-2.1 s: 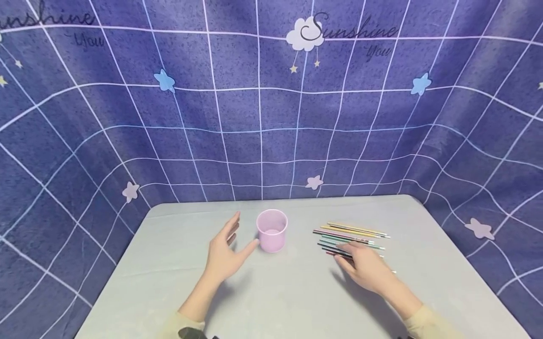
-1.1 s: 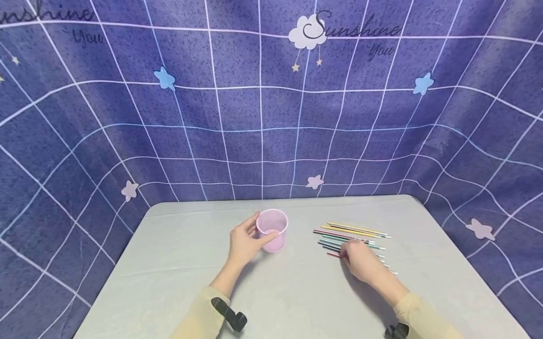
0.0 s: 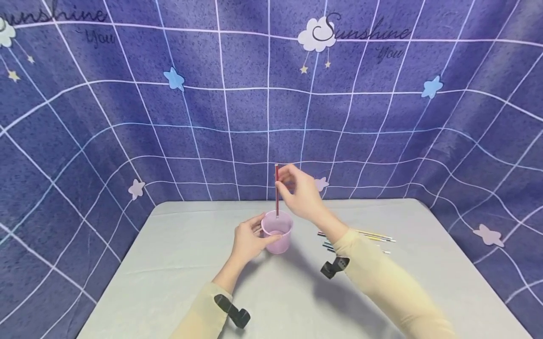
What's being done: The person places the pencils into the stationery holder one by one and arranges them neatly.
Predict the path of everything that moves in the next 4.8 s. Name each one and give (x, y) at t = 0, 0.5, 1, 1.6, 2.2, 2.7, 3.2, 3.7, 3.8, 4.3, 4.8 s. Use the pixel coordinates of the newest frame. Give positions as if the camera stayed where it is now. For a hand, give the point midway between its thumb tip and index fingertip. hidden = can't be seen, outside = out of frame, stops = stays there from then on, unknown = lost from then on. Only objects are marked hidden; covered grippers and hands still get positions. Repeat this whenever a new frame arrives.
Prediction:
red pencil: (277, 191) (269, 208) (265, 213) stops
orange-yellow pencil: (368, 234) (368, 234) (368, 234) (368, 234) (368, 234) (368, 234) (368, 234) (356, 231) (356, 231) (339, 185) (286, 184)
right hand: (271, 180) (262, 197) (258, 203) (257, 204) (256, 205) (275, 199) (332, 207) (349, 234) (349, 234) (332, 187) (279, 184)

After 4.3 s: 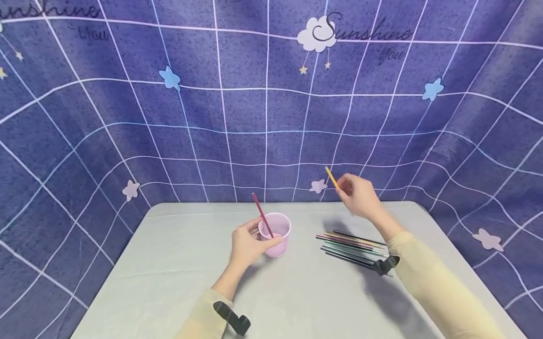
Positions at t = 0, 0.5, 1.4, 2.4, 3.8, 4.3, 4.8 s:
orange-yellow pencil: (339, 189) (284, 189) (269, 214) stops
right hand: (331, 190) (277, 187) (262, 213) (261, 214) (347, 234) stops

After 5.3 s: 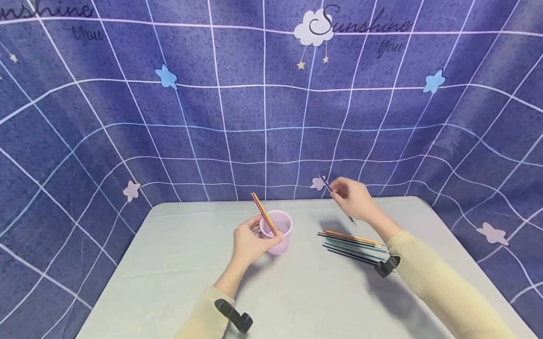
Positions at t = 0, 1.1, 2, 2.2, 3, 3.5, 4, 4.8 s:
dark blue striped pencil: (338, 199) (281, 188) (268, 210) stops
right hand: (326, 192) (275, 183) (261, 205) (261, 205) (276, 197) (327, 208) (343, 234) (342, 230)

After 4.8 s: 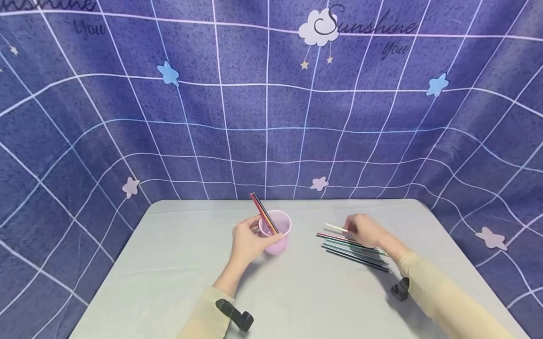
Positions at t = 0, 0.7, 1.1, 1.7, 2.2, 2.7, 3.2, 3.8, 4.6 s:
yellow pencil: (352, 234) (307, 184) (283, 186) (273, 208) (268, 209) stops
right hand: (341, 231) (301, 182) (279, 183) (267, 205) (262, 207) (261, 208) (279, 197) (308, 201) (339, 236)

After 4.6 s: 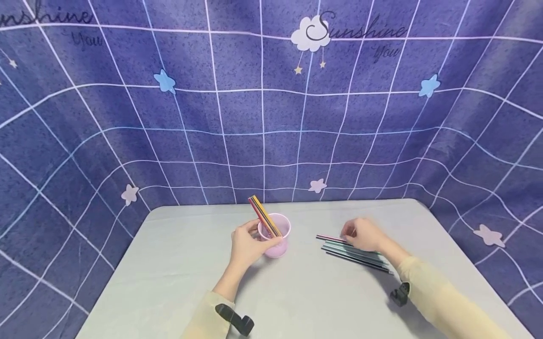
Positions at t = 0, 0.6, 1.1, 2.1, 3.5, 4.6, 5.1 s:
red striped pencil: (344, 241) (343, 245) (313, 224) (273, 196) (269, 214) stops

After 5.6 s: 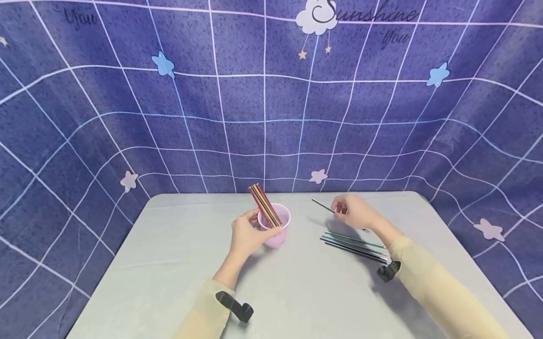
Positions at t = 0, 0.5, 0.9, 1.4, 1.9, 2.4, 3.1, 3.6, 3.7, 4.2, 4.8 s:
black striped pencil: (340, 216) (307, 185) (281, 182) (273, 200) (272, 203) stops
teal pencil: (356, 240) (356, 240) (356, 240) (356, 240) (356, 240) (356, 240) (356, 240) (356, 240) (356, 240) (351, 241) (343, 221)
right hand: (329, 213) (299, 185) (276, 183) (267, 199) (265, 202) (268, 200) (312, 197) (344, 216) (346, 221) (346, 239) (343, 218)

